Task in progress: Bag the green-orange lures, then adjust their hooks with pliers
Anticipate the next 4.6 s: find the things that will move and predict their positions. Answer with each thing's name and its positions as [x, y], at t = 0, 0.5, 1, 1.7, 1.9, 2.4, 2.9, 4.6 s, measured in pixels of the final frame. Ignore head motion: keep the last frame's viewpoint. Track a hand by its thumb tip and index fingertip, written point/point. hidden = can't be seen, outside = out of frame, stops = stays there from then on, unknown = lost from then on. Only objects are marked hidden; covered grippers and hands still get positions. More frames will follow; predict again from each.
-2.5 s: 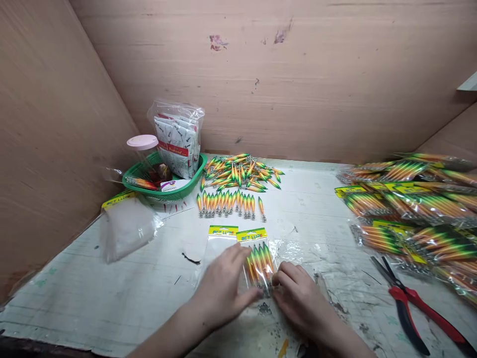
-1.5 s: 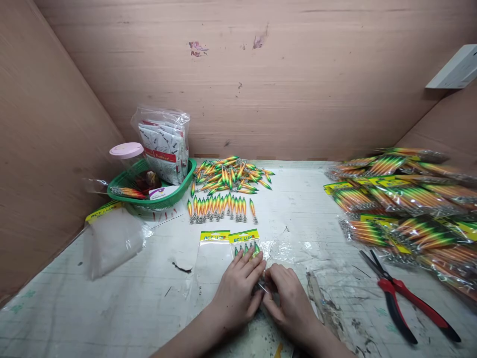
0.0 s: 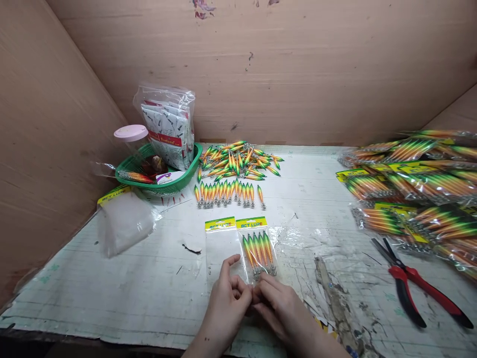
clear packet of lures with yellow header: [256, 250] [256, 252] [255, 246] [257, 249] [256, 248] [261, 257] [261, 257] [368, 179]
left hand: [253, 285]/[241, 261] [245, 283]/[241, 261] [258, 276]/[270, 250] [247, 278]/[261, 247] [240, 292]/[260, 285] [244, 287]/[250, 299] [243, 269]/[246, 282] unknown
right hand: [257, 302]/[260, 313] [348, 248]/[347, 246] [277, 273]/[268, 273] [289, 281]/[277, 270] [296, 289]/[279, 280] [292, 290]/[284, 295] [280, 269]/[282, 283] [346, 193]/[351, 185]

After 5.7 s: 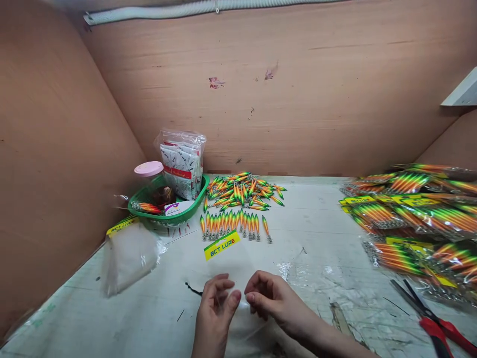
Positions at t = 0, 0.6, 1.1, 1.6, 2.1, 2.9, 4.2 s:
clear bag with yellow header: [231, 275] [229, 254] [222, 256] [215, 254] [217, 249] [211, 251] [231, 261]
green-orange lure: [266, 228] [266, 228] [266, 258] [250, 265] [233, 256] [230, 254] [230, 249]
left hand: [232, 285]/[228, 288] [235, 246]/[230, 241] [224, 243]/[222, 244] [226, 242]/[223, 242] [230, 245]/[239, 241] [255, 269]/[250, 250] [225, 246]/[243, 244]
right hand: [244, 286]/[247, 294] [261, 242]/[262, 235] [277, 279]/[276, 275] [262, 295]/[252, 290] [255, 270]/[242, 265] [246, 269]/[235, 266] [257, 251]/[255, 261]

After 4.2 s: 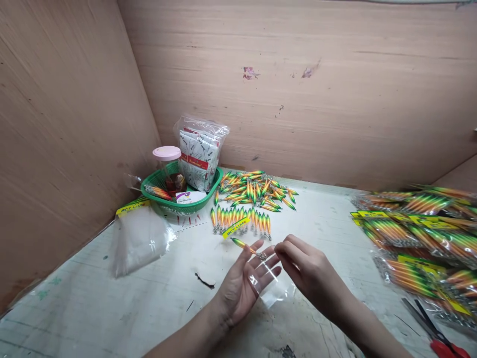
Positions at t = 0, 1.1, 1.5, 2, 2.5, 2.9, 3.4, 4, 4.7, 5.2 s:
clear bag with yellow header: [253, 259] [243, 250] [233, 245] [232, 249] [243, 249] [240, 248] [235, 248] [239, 252] [236, 250] [233, 251]
green-orange lure: [245, 247] [237, 255] [225, 247] [225, 249] [233, 253] [232, 251] [227, 245] [230, 248] [226, 246] [223, 246]
green-orange lure: [268, 225] [268, 225] [268, 225] [279, 227] [248, 253] [240, 239] [233, 245] [236, 248] [232, 244] [228, 242]
green-orange lure: hidden hidden [261, 223] [261, 223] [261, 223] [261, 223] [263, 222] [255, 260] [238, 242] [233, 239]
green-orange lure: hidden hidden hidden [256, 220] [256, 220] [256, 220] [256, 220] [256, 220] [256, 220] [274, 228]
left hand: [246, 243]/[261, 243] [238, 236]/[246, 234] [230, 233]/[237, 229] [226, 232]/[234, 227] [233, 231]/[249, 234] [238, 234]/[251, 237] [233, 233]/[242, 230] [239, 236]/[248, 237] [237, 237]/[244, 235] [237, 238]/[241, 234]
right hand: [282, 253]/[278, 262] [256, 273]/[251, 254] [274, 231]/[274, 228] [290, 247]/[288, 245] [269, 281]/[255, 282] [270, 266]/[253, 262] [262, 232]/[264, 233] [280, 288]/[271, 291] [269, 230]/[268, 232] [287, 250]/[284, 246]

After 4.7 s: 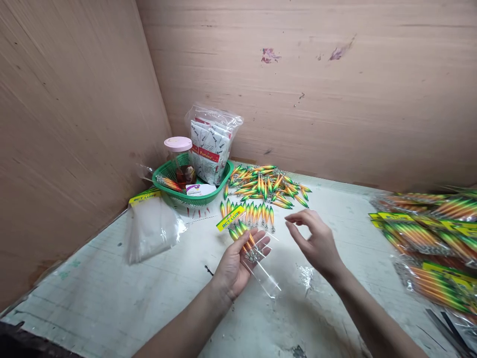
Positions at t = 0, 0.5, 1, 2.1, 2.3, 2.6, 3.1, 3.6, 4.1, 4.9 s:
clear bag with yellow header: [247, 247] [245, 247] [250, 247] [245, 247] [247, 246] [253, 249] [270, 263] [278, 283] [276, 276] [279, 277]
green-orange lure: [237, 242] [234, 242] [239, 243] [234, 242] [235, 241] [241, 245] [257, 254] [267, 281] [265, 275] [268, 278]
green-orange lure: [243, 240] [240, 238] [245, 239] [240, 239] [241, 238] [247, 242] [262, 252] [273, 280] stops
green-orange lure: [250, 239] [245, 236] [250, 238] [245, 237] [247, 236] [252, 239] [269, 251] [280, 280] [277, 274] [281, 277]
green-orange lure: [271, 217] [292, 227] [259, 237] [250, 234] [251, 233] [257, 238] [275, 250] [286, 279] [284, 274] [287, 277]
green-orange lure: [264, 215] [264, 215] [264, 215] [298, 227] [295, 275] [267, 241] [279, 249] [290, 278] [288, 273] [291, 276]
left hand: [249, 233]/[256, 232] [249, 234]/[252, 231] [254, 237]/[261, 235] [251, 236]/[254, 234] [252, 238]/[256, 234] [258, 241]/[264, 241] [281, 259]/[281, 260] [286, 329]/[247, 270] [279, 313]/[247, 273] [266, 327]/[284, 332]
right hand: [284, 229]/[282, 230] [304, 251]/[300, 247] [280, 262]/[270, 261] [311, 248]/[307, 244] [327, 304]/[320, 298] [289, 266]/[280, 266] [298, 278]/[296, 288] [298, 322]/[300, 332] [272, 333]/[271, 341] [326, 339]/[300, 327]

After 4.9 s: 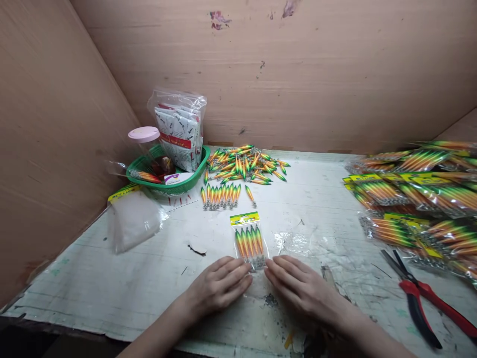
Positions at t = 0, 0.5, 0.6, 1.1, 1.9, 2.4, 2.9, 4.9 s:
clear bag with yellow header: [250, 244] [250, 247] [250, 248] [249, 246] [382, 198] outside hidden hidden
green-orange lure: [250, 195] [250, 195] [250, 195] [250, 195] [250, 195] [250, 195] [250, 195] [252, 254]
clear bag with yellow header: hidden hidden hidden hidden hidden hidden [146, 211] [229, 223]
left hand: [238, 283]/[253, 284] [237, 282]/[246, 290] [237, 275]/[243, 285] [235, 256]/[239, 268] unknown
right hand: [285, 284]/[265, 279] [280, 281]/[271, 290] [278, 273]/[273, 284] [269, 256]/[274, 265] [422, 193]/[412, 203] outside [299, 242]/[295, 236] [276, 288]/[258, 280]

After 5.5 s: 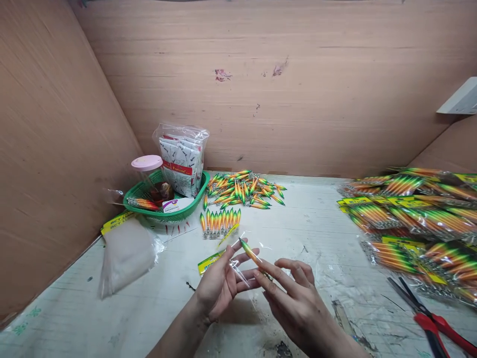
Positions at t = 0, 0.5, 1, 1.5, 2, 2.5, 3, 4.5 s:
green-orange lure: [252, 256] [241, 254] [233, 253] [225, 256] [227, 259] [215, 258] [204, 253] [206, 252]
clear bag with yellow header: [250, 250] [245, 254] [230, 248] [232, 256] [233, 259] [222, 259] [212, 250] [214, 251]
clear bag with yellow header: [221, 274] [218, 277] [215, 278] [212, 282] [212, 282] [212, 282] [212, 282] hidden
green-orange lure: [239, 219] [239, 219] [239, 219] [239, 219] [239, 219] [239, 219] [242, 220] [213, 246]
left hand: [235, 243]/[247, 241] [236, 250]/[247, 243] [246, 259]/[247, 239] [272, 298]/[251, 244] [269, 318]/[261, 254] [214, 239]/[222, 229] [202, 236]/[210, 227] [207, 235]/[212, 227]
right hand: [276, 285]/[256, 274] [270, 277]/[251, 260] [261, 273]/[245, 255] [248, 278]/[230, 260] [267, 260]/[259, 258] [245, 228]/[244, 229] [235, 228]/[239, 228] [230, 230]/[232, 225]

